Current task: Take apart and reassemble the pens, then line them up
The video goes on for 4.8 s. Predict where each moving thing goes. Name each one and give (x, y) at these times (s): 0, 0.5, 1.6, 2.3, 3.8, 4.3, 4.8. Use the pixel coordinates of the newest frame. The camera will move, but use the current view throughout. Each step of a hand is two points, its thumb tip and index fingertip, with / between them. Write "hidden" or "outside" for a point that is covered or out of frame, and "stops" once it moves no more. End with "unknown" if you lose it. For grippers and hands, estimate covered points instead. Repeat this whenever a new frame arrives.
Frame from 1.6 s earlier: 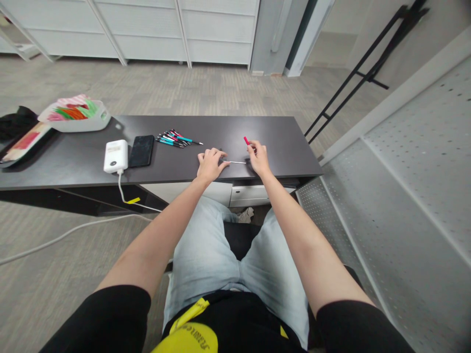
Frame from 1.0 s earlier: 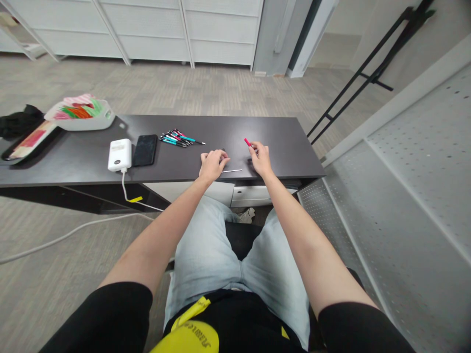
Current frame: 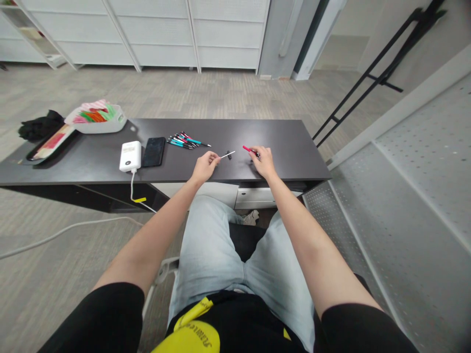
pink pen barrel: (248, 150) (245, 157) (241, 158) (246, 151) (242, 156) stops
thin white ink refill: (226, 155) (230, 159) (232, 159) (238, 145) (232, 154) (231, 155) (232, 158)
black pen grip section: (228, 153) (228, 153) hidden (227, 153) (216, 150) (219, 153) (227, 156)
left hand: (219, 159)/(220, 161) (220, 161)/(220, 162) (233, 159)/(232, 157) (233, 159)/(231, 152) (217, 145)/(211, 148) (223, 148)/(215, 150) (228, 158)/(222, 156)
right hand: (249, 152)/(246, 153) (241, 157)/(241, 159) (240, 159)/(237, 161) (246, 153)/(243, 153) (242, 158)/(240, 159) stops

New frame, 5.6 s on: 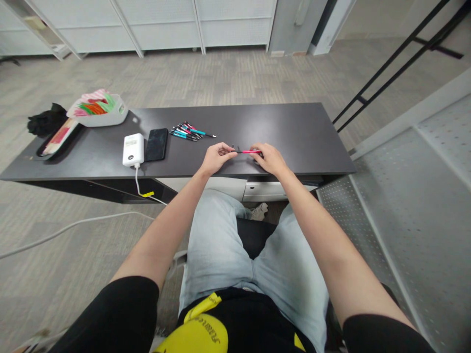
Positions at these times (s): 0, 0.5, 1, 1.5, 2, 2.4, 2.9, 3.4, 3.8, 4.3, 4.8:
pink pen barrel: (249, 152) (247, 153) (248, 155) (250, 154) (249, 155) (248, 155) (249, 155) (256, 147) (257, 145) (253, 149) (251, 154)
black pen grip section: (237, 152) (238, 153) (240, 154) (240, 153) (239, 153) (240, 155) (240, 155) (247, 144) (248, 142) (243, 146) (242, 153)
left hand: (241, 154)/(231, 153) (239, 156)/(233, 154) (240, 156)/(233, 155) (243, 156)/(233, 155) (241, 156)/(233, 154) (243, 157)/(233, 157) (243, 158)/(234, 157) (240, 157)/(240, 150) (242, 151)/(238, 154) (240, 154)/(235, 143) (241, 154)/(240, 159)

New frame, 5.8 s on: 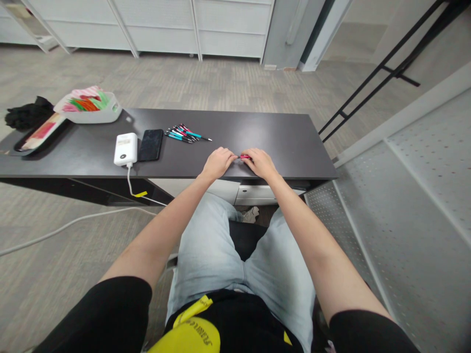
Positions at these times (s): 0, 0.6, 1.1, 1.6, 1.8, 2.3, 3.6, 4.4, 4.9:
black pen grip section: (238, 157) (237, 157) (237, 157) (238, 156) (238, 156) (238, 156) (213, 153) (220, 154) (220, 155)
left hand: (234, 157)/(232, 161) (235, 156)/(232, 163) (234, 156)/(230, 164) (235, 156)/(230, 164) (234, 156)/(230, 165) (233, 154)/(231, 163) (213, 155)/(214, 155) (224, 154)/(227, 155) (225, 156)/(227, 155)

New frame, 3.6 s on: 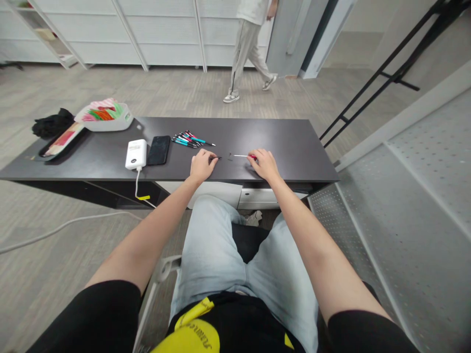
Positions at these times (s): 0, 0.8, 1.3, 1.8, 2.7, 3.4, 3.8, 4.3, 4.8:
pink pen barrel: (252, 157) (253, 159) (252, 159) (250, 160) (244, 164) (249, 159) stops
black pen grip section: (216, 158) (223, 158) (223, 159) (224, 160) (226, 165) (218, 157) (222, 156) (228, 159) (227, 159)
left hand: (216, 160)/(218, 159) (227, 158)/(230, 160) (228, 161)/(230, 159) (229, 162)/(231, 160) (235, 167)/(236, 164) (222, 159)/(221, 159) (224, 160)/(226, 159) (229, 162)/(228, 162) (229, 162)/(229, 162)

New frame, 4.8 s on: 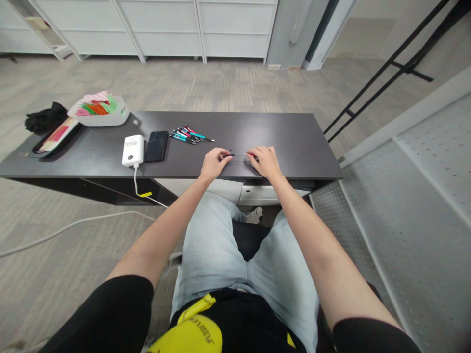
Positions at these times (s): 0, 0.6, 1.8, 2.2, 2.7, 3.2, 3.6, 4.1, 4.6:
black pen grip section: (228, 155) (228, 156) (234, 157) (237, 158) stops

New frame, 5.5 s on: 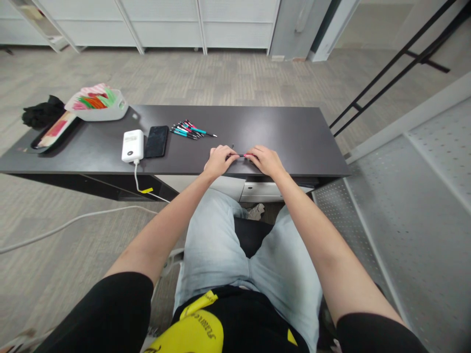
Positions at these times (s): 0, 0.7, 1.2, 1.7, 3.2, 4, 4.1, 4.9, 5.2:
black pen grip section: (241, 156) (240, 155) (241, 155) (240, 156) (243, 146) (241, 149) stops
left hand: (238, 157)/(236, 160) (238, 157)/(236, 160) (236, 157)/(236, 160) (236, 156)/(235, 159) (234, 147)/(234, 144) (236, 149)/(233, 149) (236, 150)/(233, 149) (236, 152)/(236, 153) (236, 153)/(236, 152)

